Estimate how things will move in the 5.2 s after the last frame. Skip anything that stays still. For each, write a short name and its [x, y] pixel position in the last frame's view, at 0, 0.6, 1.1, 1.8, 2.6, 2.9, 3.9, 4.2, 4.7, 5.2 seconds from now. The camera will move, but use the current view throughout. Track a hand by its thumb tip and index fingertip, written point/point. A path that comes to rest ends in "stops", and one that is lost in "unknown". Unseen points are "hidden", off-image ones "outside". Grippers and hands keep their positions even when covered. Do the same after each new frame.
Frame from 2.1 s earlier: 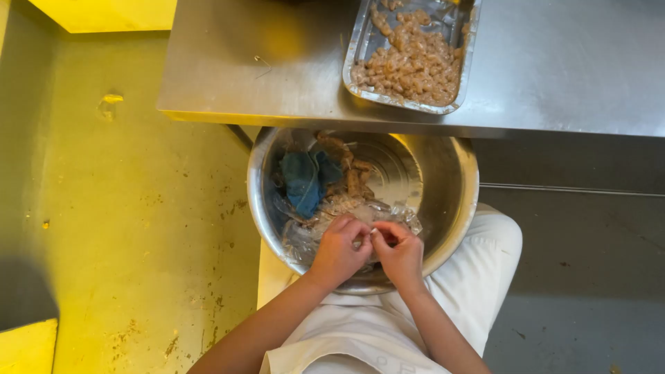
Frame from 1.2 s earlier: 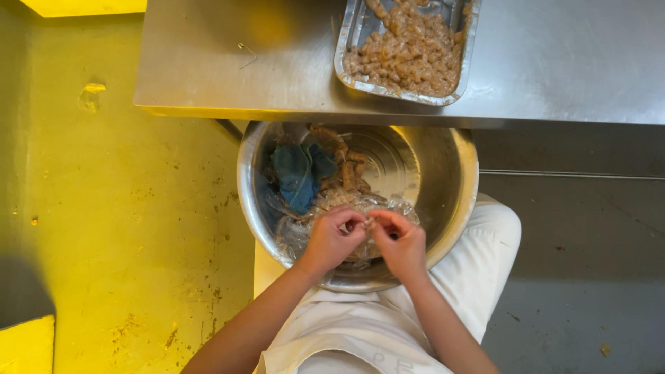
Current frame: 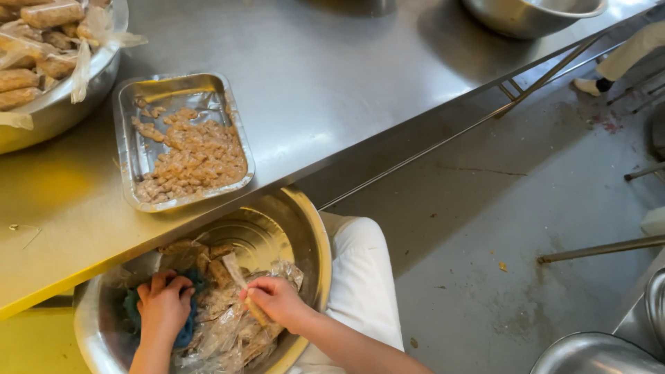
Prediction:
blue cloth: [166, 310] [230, 286] [146, 312] stops
small sausage in clear casing: [255, 308] [223, 307] [219, 279] [247, 268] [254, 303] [255, 296] [258, 274] [271, 282] [260, 308] [263, 308]
left hand: [191, 293]/[189, 285] [205, 304]/[210, 303] [219, 293]/[187, 263] [253, 279]/[254, 270] [202, 309]/[220, 287] [250, 308]/[249, 302] [273, 311]/[285, 325] [268, 278]/[264, 277] [251, 304]/[255, 304] [262, 317]/[258, 317]
right hand: [250, 290]/[242, 297] [227, 310]/[216, 310] [228, 264]/[218, 261] [255, 262]/[250, 266] [255, 301]/[251, 315] [259, 299]/[264, 304] [273, 257]/[271, 261] [266, 280]/[268, 286] [261, 314]/[257, 307] [266, 306]/[260, 298]

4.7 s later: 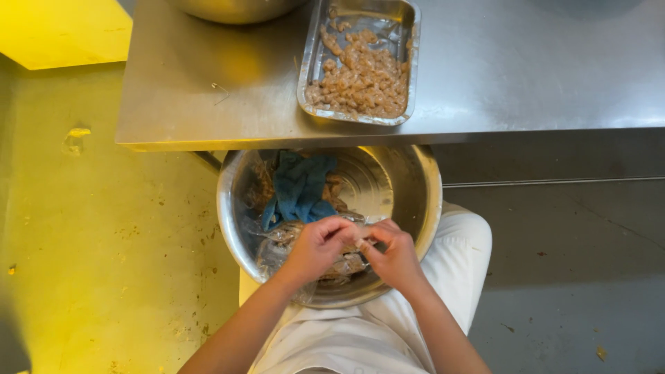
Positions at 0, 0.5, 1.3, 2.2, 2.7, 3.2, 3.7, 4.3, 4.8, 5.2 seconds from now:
blue cloth: [298, 187] [298, 187] [298, 187] [301, 188] [303, 194] [282, 201] stops
small sausage in clear casing: [359, 238] [356, 240] [356, 239] [363, 235] [344, 203] [246, 75] hidden hidden hidden hidden
small sausage in clear casing: hidden hidden hidden hidden hidden hidden [351, 209] [361, 251] [352, 225] [336, 227]
left hand: [355, 230]/[358, 232] [353, 247]/[351, 245] [354, 241]/[355, 237] [340, 225]/[339, 214] [315, 183]/[319, 185] [256, 106]/[231, 41] [354, 182]/[361, 189] [301, 175]/[299, 156] [353, 212]/[361, 227] [326, 200]/[333, 224]
right hand: [356, 244]/[355, 236] [358, 240]/[356, 231] [357, 241]/[358, 237] [366, 231]/[358, 233] [347, 205]/[341, 209] [330, 243]/[330, 237] [355, 208]/[349, 192] [360, 231]/[353, 240] [356, 233]/[346, 226] [342, 231]/[333, 243]

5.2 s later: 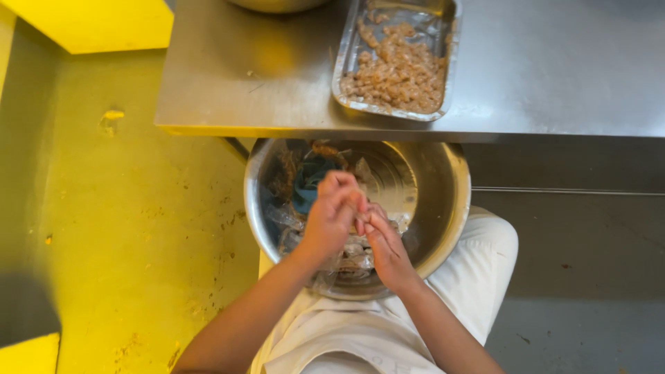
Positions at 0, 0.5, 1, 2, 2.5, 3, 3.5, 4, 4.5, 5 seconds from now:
blue cloth: [310, 185] [310, 185] [310, 185] [310, 185] [310, 185] [310, 185] [310, 185] [338, 205] [326, 198] [314, 200]
small sausage in clear casing: [363, 220] [371, 237] [383, 221] [387, 232] [380, 231] [367, 245] [374, 233] [365, 247] [352, 229] hidden
left hand: [355, 192]/[360, 216] [290, 101]/[282, 86] [386, 198]/[388, 193] [400, 227]/[402, 231] [377, 234]/[376, 224] [364, 244]/[365, 239] [371, 234]/[373, 233] [356, 231]/[353, 204] [322, 199]/[317, 180] [295, 47]/outside
right hand: [367, 224]/[357, 235] [372, 233]/[362, 235] [401, 204]/[398, 199] [383, 218]/[384, 215] [379, 229]/[379, 226] [369, 241]/[372, 233] [372, 242]/[368, 239] [367, 228]/[361, 229] [353, 215]/[347, 214] [363, 183]/[366, 181]

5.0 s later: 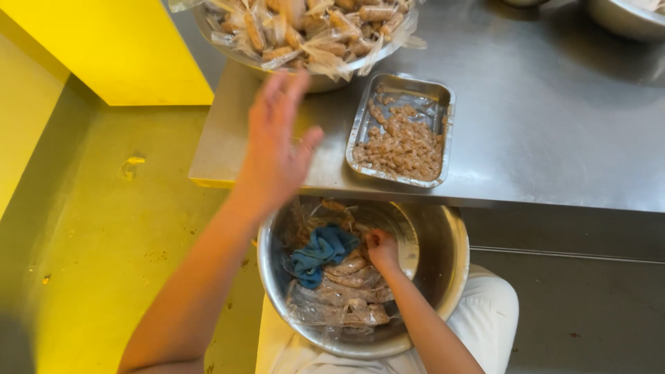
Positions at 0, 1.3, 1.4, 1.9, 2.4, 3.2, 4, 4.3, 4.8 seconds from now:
small sausage in clear casing: hidden [373, 280] [382, 278] [453, 287] [372, 261] [379, 283] [375, 291] [368, 297] [378, 299]
left hand: [321, 128]/[306, 77] [371, 279]/[371, 274] [379, 288]/[377, 279] [347, 169]/[379, 146] [381, 282]/[388, 290] [374, 289]/[372, 287] [373, 297]/[371, 292] [368, 302]/[368, 297] [367, 262]/[368, 255]
right hand: [367, 236]/[369, 234] [370, 281]/[372, 287] [381, 287]/[381, 286] [453, 285]/[441, 286] [394, 256]/[388, 259] [382, 284]/[382, 277] [379, 289]/[383, 282] [369, 300]/[371, 294] [377, 278]/[369, 278]

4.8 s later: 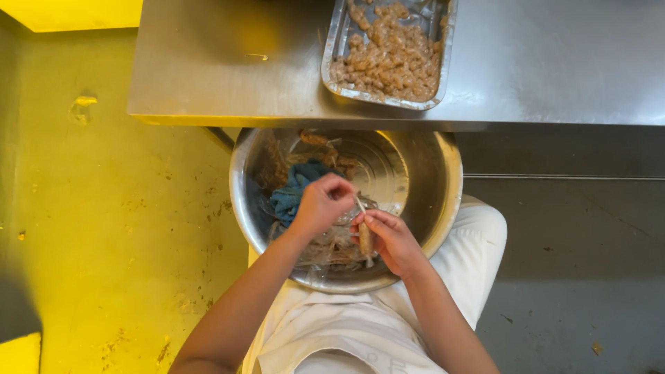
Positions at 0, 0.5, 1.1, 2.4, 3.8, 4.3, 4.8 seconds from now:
blue cloth: [297, 188] [343, 207] [314, 178] stops
small sausage in clear casing: [366, 237] [348, 204] hidden hidden hidden hidden hidden
small sausage in clear casing: hidden hidden hidden [364, 243] [443, 219] [372, 214] [367, 227]
left hand: [353, 199]/[354, 192] [344, 191]/[342, 185] [320, 196]/[324, 191] [349, 164]/[364, 177] [359, 104]/[381, 52] [362, 193]/[368, 202] [362, 231]/[365, 227]
right hand: [364, 216]/[356, 216] [350, 202]/[346, 200] [360, 233]/[357, 223] [370, 209]/[361, 223] [445, 215]/[434, 212] [381, 199]/[378, 199] [366, 230]/[365, 228]

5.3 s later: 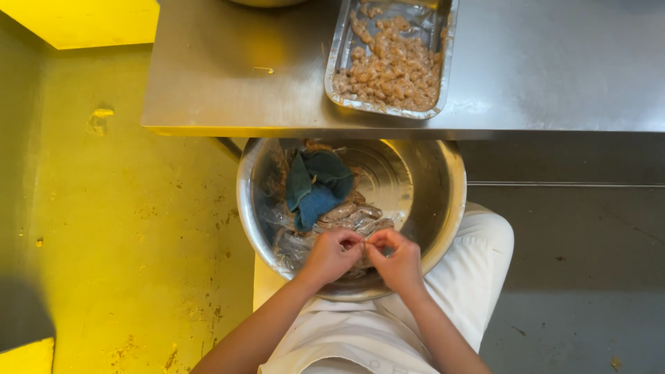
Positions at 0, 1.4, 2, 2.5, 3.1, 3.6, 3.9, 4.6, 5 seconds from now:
small sausage in clear casing: [364, 245] [344, 191] hidden hidden hidden hidden hidden hidden hidden
small sausage in clear casing: hidden hidden [381, 225] [391, 225] [383, 236] [372, 216] [364, 239] [365, 216] [388, 216]
left hand: [364, 248]/[365, 241] [347, 207]/[331, 169] [344, 233]/[343, 232] [358, 207]/[363, 206] [388, 247]/[396, 217] [376, 207]/[381, 226] [266, 100]/[269, 92] [333, 191]/[346, 185] [390, 231]/[383, 229]
right hand: [366, 248]/[369, 242] [360, 183]/[350, 169] [382, 223]/[382, 223] [402, 215]/[400, 210] [381, 237]/[379, 231] [374, 230]/[367, 211] [366, 238]/[360, 251] [390, 209]/[386, 204] [394, 208]/[392, 205]

